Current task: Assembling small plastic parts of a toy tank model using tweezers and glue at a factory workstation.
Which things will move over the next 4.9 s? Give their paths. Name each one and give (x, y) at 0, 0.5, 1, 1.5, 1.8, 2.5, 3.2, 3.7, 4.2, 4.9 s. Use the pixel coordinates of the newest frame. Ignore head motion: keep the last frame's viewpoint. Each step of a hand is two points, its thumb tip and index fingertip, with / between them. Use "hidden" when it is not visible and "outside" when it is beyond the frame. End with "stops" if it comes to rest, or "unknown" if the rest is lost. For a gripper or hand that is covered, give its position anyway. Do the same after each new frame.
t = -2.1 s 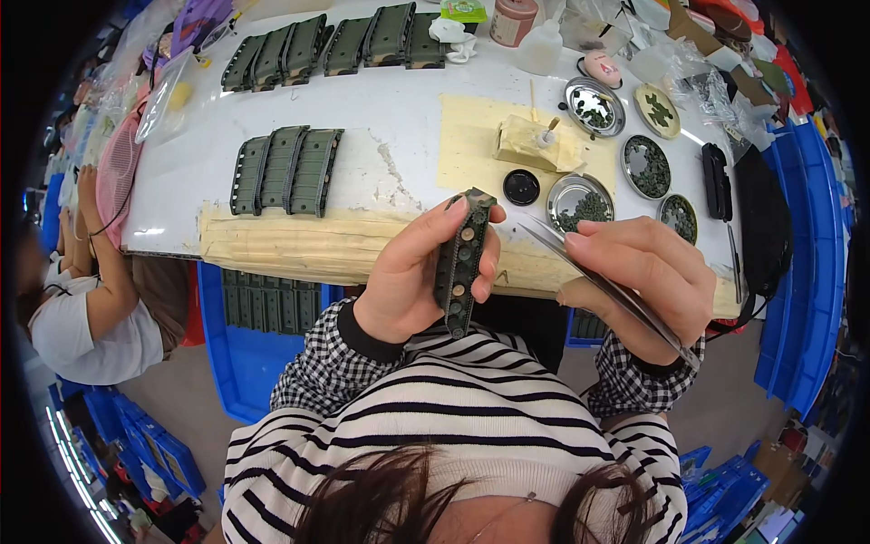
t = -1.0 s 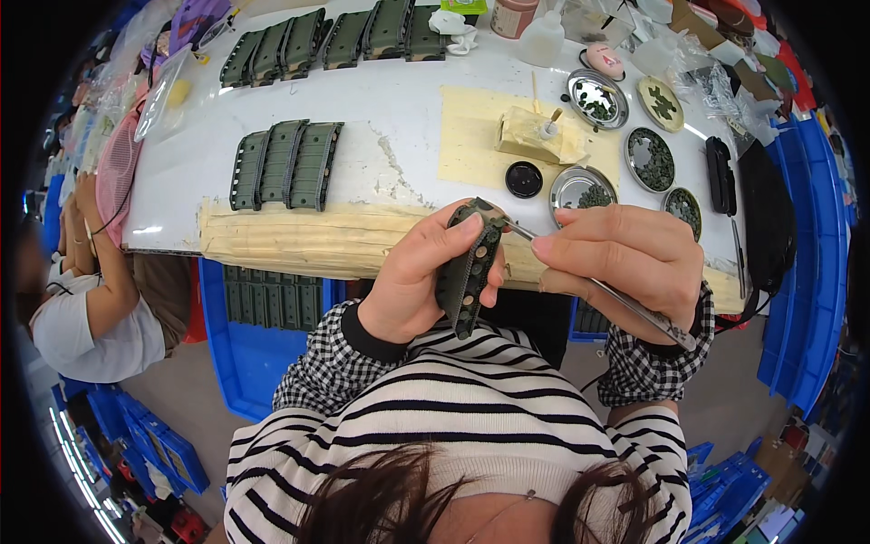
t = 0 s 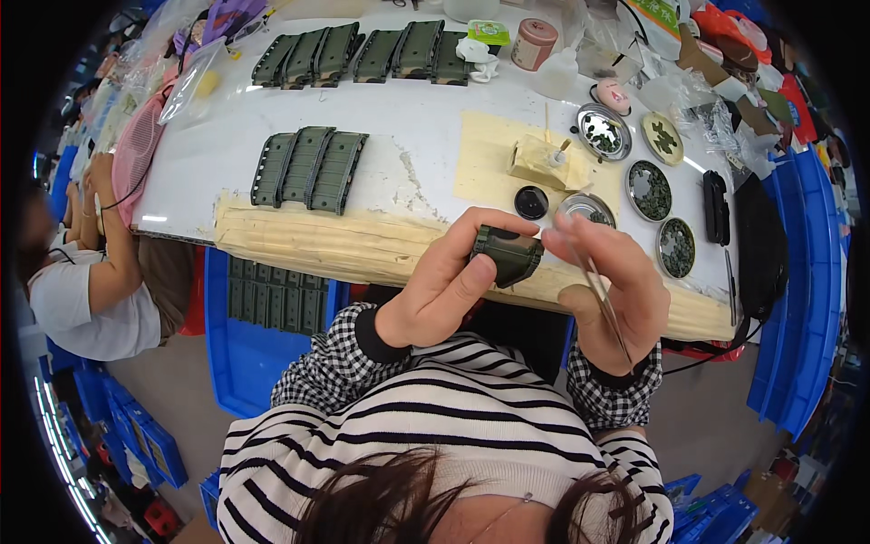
metal tweezers: (598, 288) (593, 306) (583, 309) (648, 280) (666, 270) (636, 273) (661, 291) (636, 253) (628, 244) (600, 305)
green camouflage toy tank hull: (506, 256) (513, 266) (507, 269) (501, 260) (462, 239) (384, 168) (352, 170) stops
green camouflage toy tank hull: (417, 49) (417, 49) (417, 49) (417, 49) (417, 49) (417, 49) (414, 41) (366, 129) (461, 212) (514, 249)
left hand: (490, 253)/(525, 231) (491, 258)/(533, 249) (483, 258)/(523, 252) (459, 244)/(512, 248) (478, 247)/(478, 204) (400, 178)/(365, 136) (431, 43)/(398, 26) (351, 138)/(371, 99) (461, 191)/(470, 165) (506, 224)/(524, 237)
right hand: (544, 295)/(571, 234) (534, 312)/(546, 263) (529, 306)/(538, 273) (665, 307)/(620, 242) (698, 298)/(650, 231) (638, 275)/(602, 239) (673, 293)/(643, 247) (599, 241)/(600, 230) (589, 235)/(591, 228) (552, 289)/(552, 249)

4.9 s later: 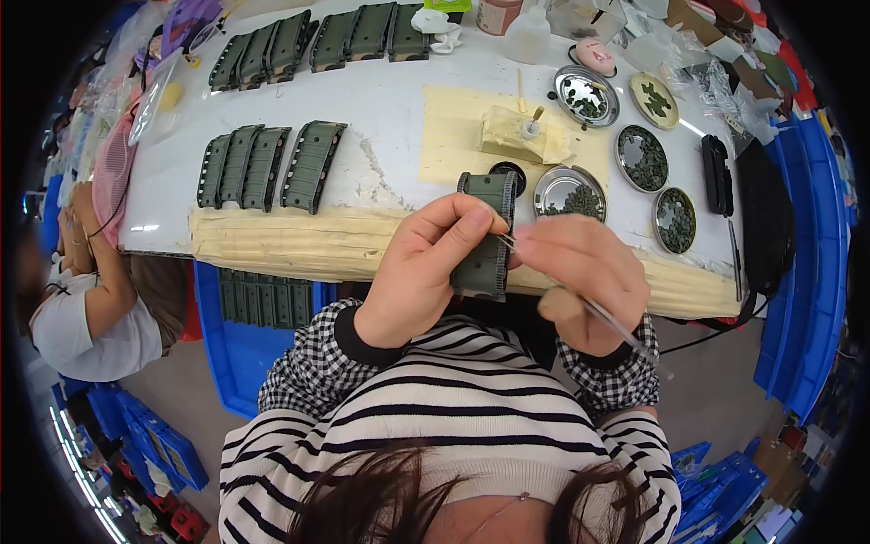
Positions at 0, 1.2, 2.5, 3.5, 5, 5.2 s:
metal tweezers: (582, 299) (597, 264) (582, 256) (576, 255) (572, 294) (568, 306)
green camouflage toy tank hull: (484, 237) (482, 247) (405, 210) (412, 214) (419, 221) (422, 223)
left hand: (473, 210)/(496, 222) (466, 213)/(503, 204) (408, 201)/(408, 164) (417, 206)/(416, 170) (415, 209)/(420, 170) (413, 212)/(423, 170)
right hand: (527, 282)/(523, 237) (553, 245)/(530, 221) (533, 235)/(511, 222) (517, 238)/(501, 225) (510, 276)/(503, 242) (507, 286)/(502, 251)

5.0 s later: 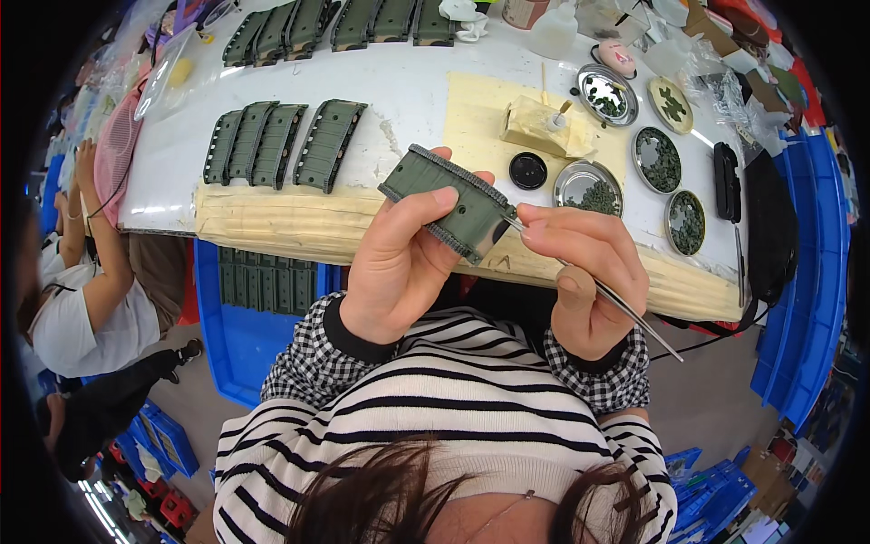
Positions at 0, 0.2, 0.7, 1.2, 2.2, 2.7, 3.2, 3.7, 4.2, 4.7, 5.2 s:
metal tweezers: (598, 286) (594, 297) (595, 302) (597, 317) (590, 309) (650, 268) (660, 233) (631, 220) (631, 257) (580, 326) (583, 318)
green camouflage toy tank hull: (447, 203) (450, 205) (455, 207) (463, 208) (457, 207) (428, 129) (448, 181) (472, 202) (520, 243) (513, 246) (513, 246)
left hand: (440, 191)/(444, 154) (438, 195)/(447, 155) (446, 198)/(455, 154) (449, 203)/(469, 154) (444, 200)/(465, 153) (362, 120)/(453, 118) (426, 170)/(455, 128) (473, 199)/(467, 137) (517, 205)/(523, 236) (495, 192)/(514, 230) (493, 199)/(519, 228)
right hand: (536, 264)/(533, 229) (532, 275)/(532, 238) (538, 270)/(534, 242) (533, 307)/(544, 255) (552, 290)/(541, 244) (662, 264)/(604, 216) (626, 207)/(611, 199) (590, 201)/(590, 199) (568, 247)/(558, 229) (528, 290)/(530, 246) (528, 285)/(528, 245)

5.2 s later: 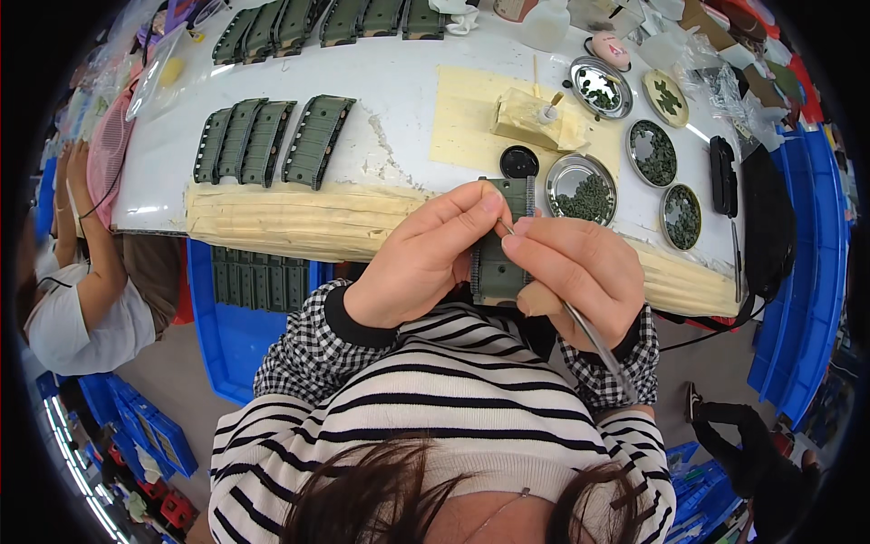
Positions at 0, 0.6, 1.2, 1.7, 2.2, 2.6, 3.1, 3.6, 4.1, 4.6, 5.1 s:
metal tweezers: (575, 314) (590, 182) (604, 264) (584, 274) (570, 286) (562, 314) (568, 317) (563, 326) (561, 329) (606, 299) (583, 303)
green camouflage toy tank hull: (503, 241) (433, 178) (435, 170) (445, 172) (447, 175) (455, 178) (459, 177) (460, 179) (461, 181) (448, 129) (449, 132)
left hand: (483, 193)/(509, 223) (402, 164)/(404, 110) (411, 158)/(408, 122) (421, 160)/(416, 123) (422, 164)/(420, 125) (424, 165)/(431, 115) (428, 168)/(438, 116) unknown
right hand: (518, 281)/(519, 240) (548, 167)/(538, 160) (564, 237)/(535, 219) (526, 243)/(510, 222) (504, 260)/(500, 229) (492, 302)/(495, 250) (494, 302)/(501, 250) (488, 314)/(495, 258) (489, 318)/(497, 259) (570, 346)/(588, 273) (542, 318)/(558, 241)

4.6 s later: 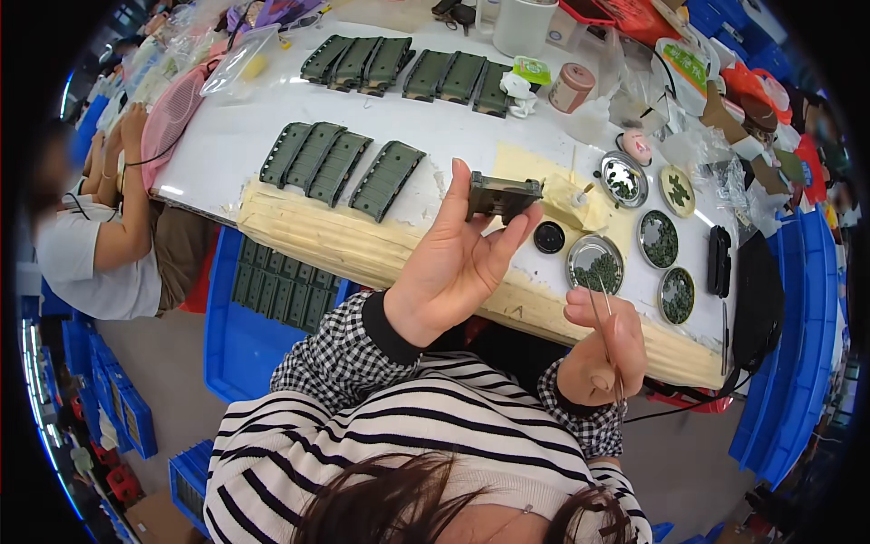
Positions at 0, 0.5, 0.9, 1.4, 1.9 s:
metal tweezers: (609, 340) (591, 342) (599, 311) (683, 289) (656, 218)
green camouflage toy tank hull: (503, 197) (504, 200) (546, 271) (517, 310) (515, 272)
left hand: (447, 166)/(514, 190) (455, 168)/(515, 196) (476, 238)/(520, 240) (518, 335)/(541, 288) (521, 289)/(509, 194)
right hand: (578, 375)/(597, 319) (559, 352)/(579, 294) (531, 282)/(597, 288) (691, 249)/(694, 243) (654, 223)/(663, 226)

